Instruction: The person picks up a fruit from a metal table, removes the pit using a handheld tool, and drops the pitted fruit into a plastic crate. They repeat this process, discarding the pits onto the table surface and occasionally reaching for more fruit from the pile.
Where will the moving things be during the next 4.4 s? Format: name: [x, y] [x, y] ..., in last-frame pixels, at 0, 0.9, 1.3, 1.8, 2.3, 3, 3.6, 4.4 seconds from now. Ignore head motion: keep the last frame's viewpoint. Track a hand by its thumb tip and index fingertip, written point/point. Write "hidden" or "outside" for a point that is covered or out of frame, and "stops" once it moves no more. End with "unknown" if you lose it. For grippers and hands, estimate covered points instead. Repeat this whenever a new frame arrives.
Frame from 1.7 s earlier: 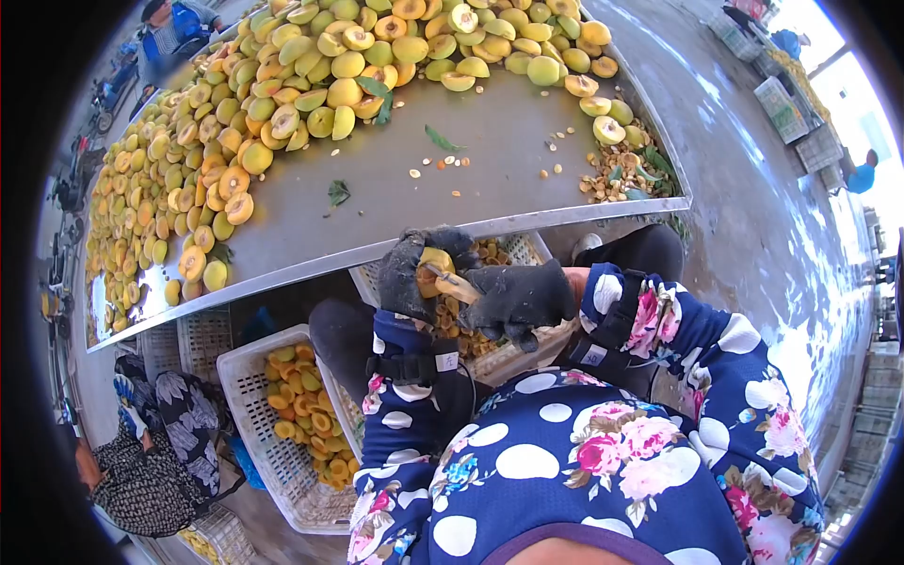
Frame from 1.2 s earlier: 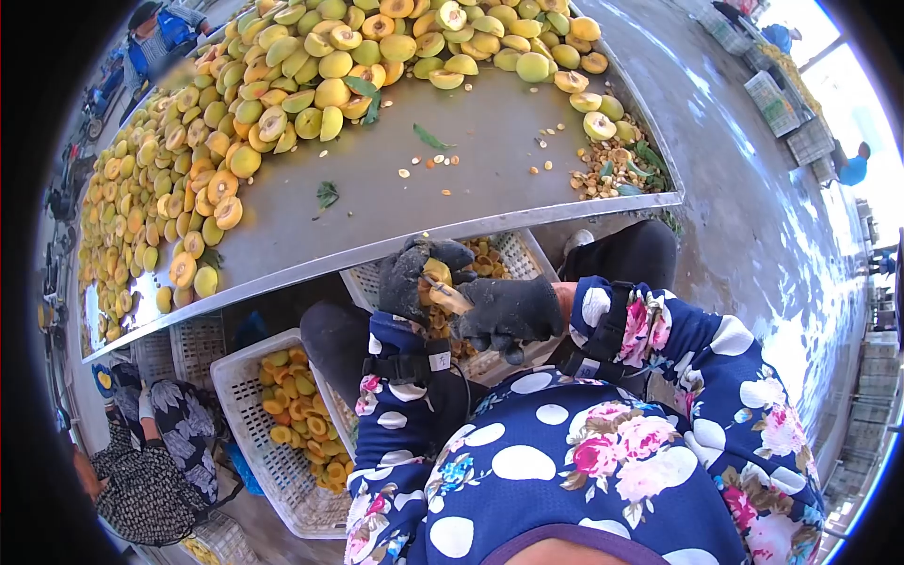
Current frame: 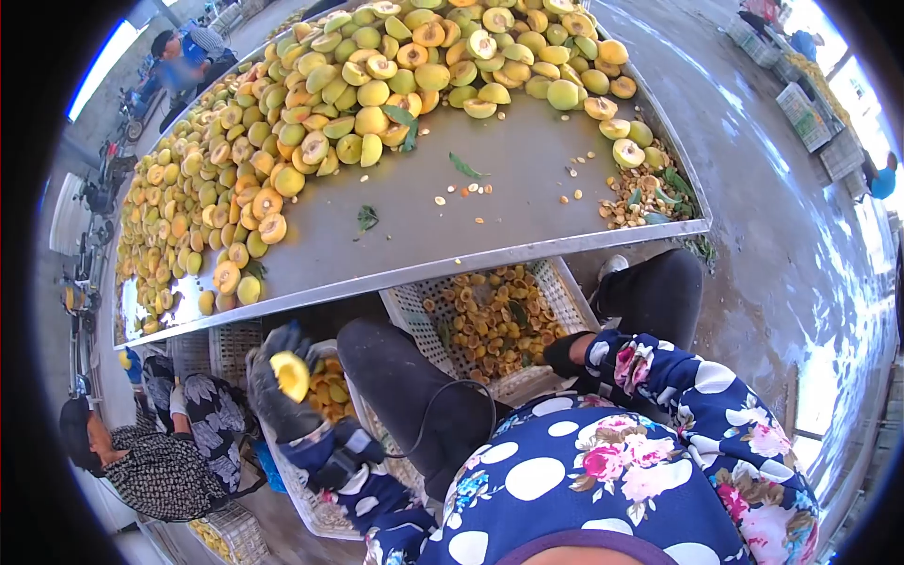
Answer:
wooden-handled pitting tool: hidden hidden hidden [558, 240] [553, 237] [550, 252] [547, 250] [522, 306]
yellow peach half: [370, 150] [370, 150] [394, 165] [466, 196] [527, 257] [521, 284] [517, 282] [469, 296]
left hand: [267, 350]/[285, 332] [416, 171]/[414, 162] [399, 158]/[386, 152] [467, 186]/[468, 167] [529, 232]/[532, 227] [521, 294]/[524, 270] [500, 271]/[511, 254] [446, 284]/[453, 255]
right hand: [554, 368]/[546, 358] [526, 358]/[524, 357] [529, 357]/[524, 350] [551, 281]/[539, 257] [544, 288]/[549, 241] [548, 293]/[534, 278] [534, 289]/[526, 260] [532, 338]/[525, 313]

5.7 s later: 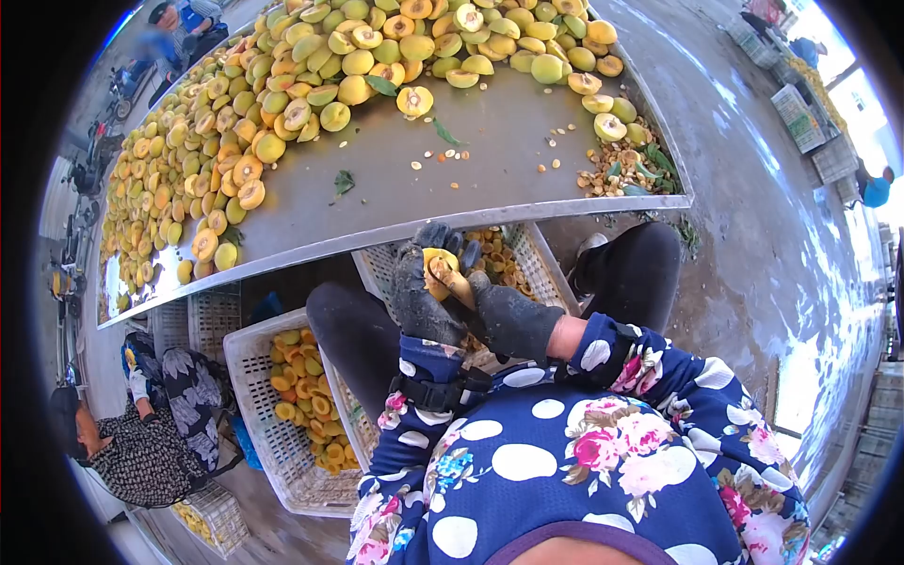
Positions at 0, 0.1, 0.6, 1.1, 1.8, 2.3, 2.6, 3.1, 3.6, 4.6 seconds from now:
wooden-handled pitting tool: [456, 284] [456, 288] [461, 295] [451, 301] [447, 295] [446, 302] [449, 303] [446, 303] [477, 284] hidden
yellow peach half: [438, 270] [438, 272] [445, 274] [441, 277] [433, 275] [436, 280] [444, 287] [442, 282] [421, 293] hidden
left hand: [415, 254]/[428, 229] [421, 259]/[432, 234] [435, 262]/[453, 248] [422, 264]/[440, 255] [437, 264]/[438, 248] [417, 262]/[443, 256] [442, 275]/[454, 269] [422, 259]/[455, 252] [404, 272]/[407, 256] [353, 113]/[333, 115]
right hand: [466, 315]/[442, 267] [463, 324]/[450, 279] [477, 334]/[471, 314] [464, 337]/[456, 330] [460, 322]/[454, 302] [459, 331]/[461, 320] [473, 338]/[474, 324] [471, 351]/[455, 339] [477, 319]/[478, 315] [498, 320]/[500, 315]

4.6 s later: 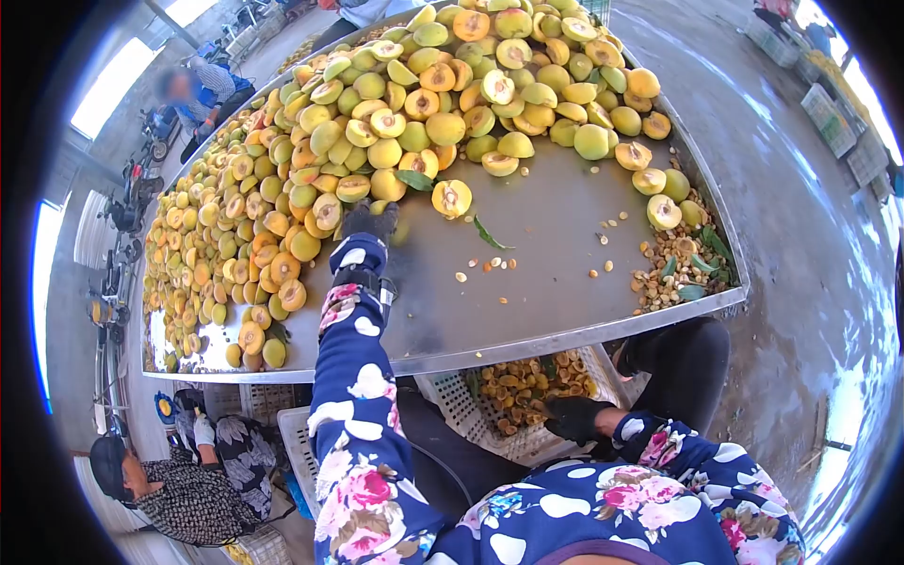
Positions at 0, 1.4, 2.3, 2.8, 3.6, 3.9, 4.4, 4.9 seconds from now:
wooden-handled pitting tool: hidden [632, 299] [684, 300] [772, 248] [686, 179] [689, 205] [703, 217] [584, 270]
whole yellow-green peach: [379, 212] [548, 318] [641, 303] [745, 254] [681, 194] [615, 218] stops
orange peach half: [633, 155] [633, 155] [633, 155] [633, 155] [633, 155] [633, 155] [623, 158] [492, 215]
yellow peach half: [648, 181] [648, 181] [648, 181] [648, 181] [503, 212] hidden hidden hidden
pale peach half with pit: [664, 212] [664, 212] [664, 212] [664, 212] [519, 255] [514, 257] [504, 261] [493, 266]
left hand: [388, 206]/[368, 206] [534, 292]/[570, 295] [638, 298]/[640, 285] [675, 200]/[670, 182] [521, 235]/[502, 181] [558, 184]/[555, 165] [632, 158]/[623, 137] [501, 210]/[494, 195]
right hand: [547, 423]/[550, 412] [613, 323]/[599, 313] [657, 338]/[651, 293] [751, 264]/[747, 240] [689, 221]/[693, 189] [694, 236]/[693, 218] [701, 238]/[703, 231] [610, 278]/[597, 265]

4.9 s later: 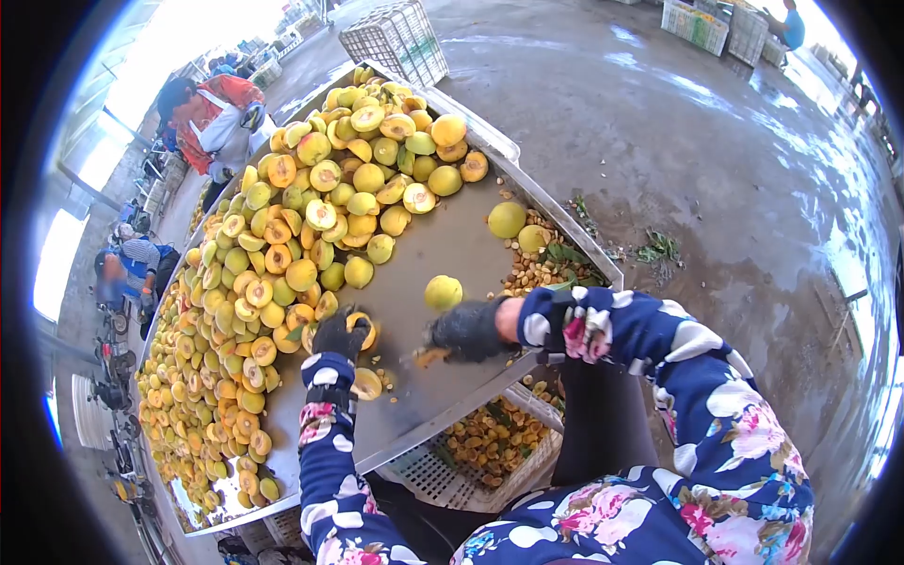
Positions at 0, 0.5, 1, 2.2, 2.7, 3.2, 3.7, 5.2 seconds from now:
wooden-handled pitting tool: [428, 356] [479, 276] [445, 437] [420, 454] [453, 479] [443, 472] [441, 479] [490, 475]
whole yellow-green peach: [444, 294] [482, 251] [457, 272] stops
orange peach half: [360, 331] [351, 372] [394, 438] [427, 472] [424, 468] [424, 473] [423, 471] hidden
left hand: [364, 324]/[355, 313] [339, 361]/[349, 344] [363, 438]/[376, 408] [443, 482]/[423, 456] [378, 463]/[403, 437] [382, 471]/[399, 441] [405, 466]/[408, 443] [325, 523]/[311, 514]
right hand: [456, 351]/[440, 345] [491, 306]/[493, 289] [457, 468]/[445, 445] [441, 479]/[421, 455] [467, 504]/[456, 478] [459, 492]/[447, 476] [457, 495]/[446, 482] [504, 486]/[497, 475]

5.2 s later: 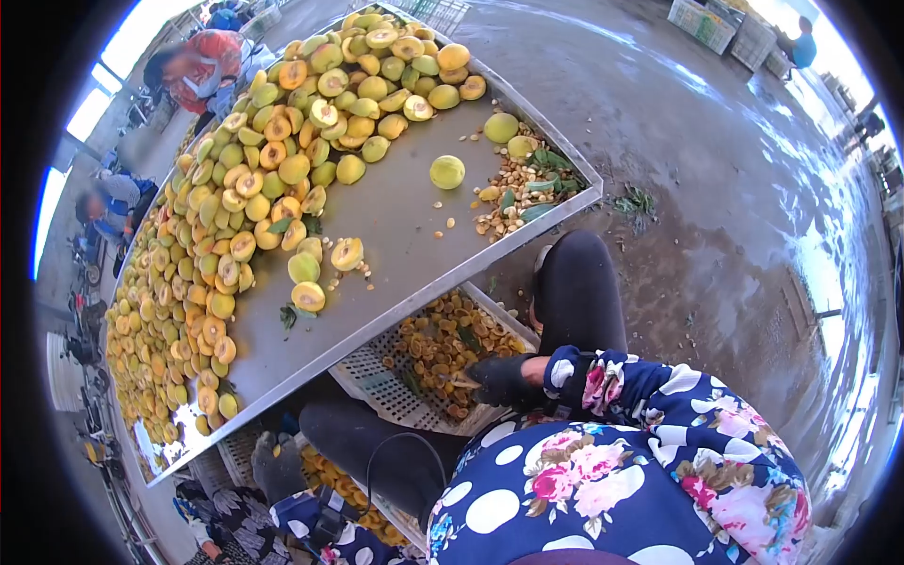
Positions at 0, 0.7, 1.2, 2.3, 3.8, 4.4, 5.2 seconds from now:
wooden-handled pitting tool: [463, 381] [456, 382] [462, 377] [406, 336] [401, 374] [401, 385] [422, 362]
green-skinned peach half: [500, 127] [503, 129] [434, 163] [378, 338] [392, 356] [394, 361] [307, 408]
left hand: [283, 433]/[270, 423] [500, 140]/[505, 113] [404, 135]/[456, 139] [335, 329]/[375, 293] [380, 341]/[400, 329] [365, 340]/[403, 326] [271, 412]/[289, 380]
right hand: [477, 394]/[470, 384] [485, 394]/[468, 384] [480, 383]/[475, 382] [430, 363]/[423, 336] [418, 405]/[421, 395] [418, 400]/[418, 410] [436, 398]/[430, 388]

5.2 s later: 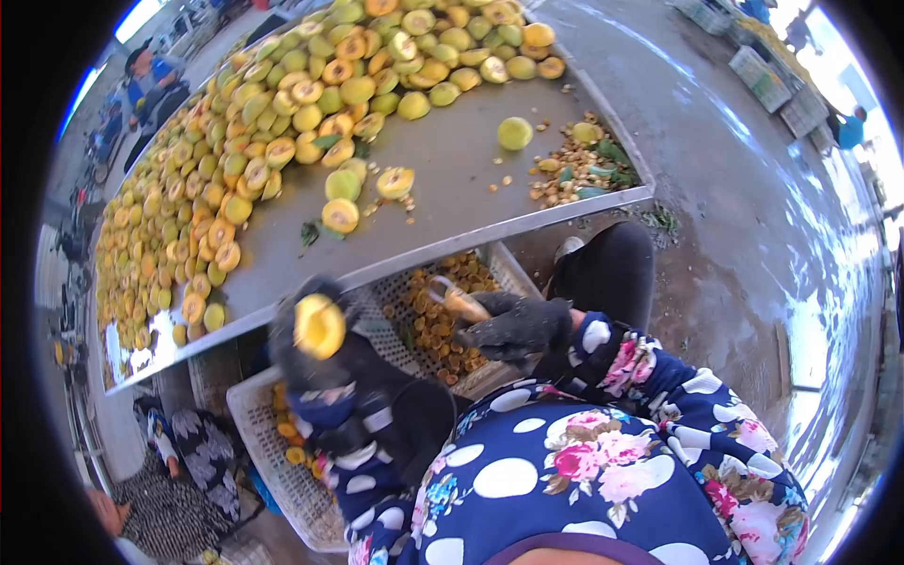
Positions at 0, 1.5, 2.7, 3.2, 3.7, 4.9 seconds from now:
wooden-handled pitting tool: [462, 302] hidden [520, 239] [497, 255] [513, 238] [494, 266]
small yellow peach half: [585, 134] [581, 126] [492, 255] [498, 296] [437, 283] [470, 283]
left hand: [279, 320]/[308, 290] [582, 122]/[583, 122] [486, 253]/[489, 233] [520, 309]/[513, 263] [410, 257]/[454, 244] [500, 292]/[498, 277]
right hand: [470, 342]/[460, 332] [484, 333]/[467, 329] [506, 273]/[491, 247] [505, 291]/[490, 253] [512, 269]/[502, 249] [493, 296]/[488, 277]

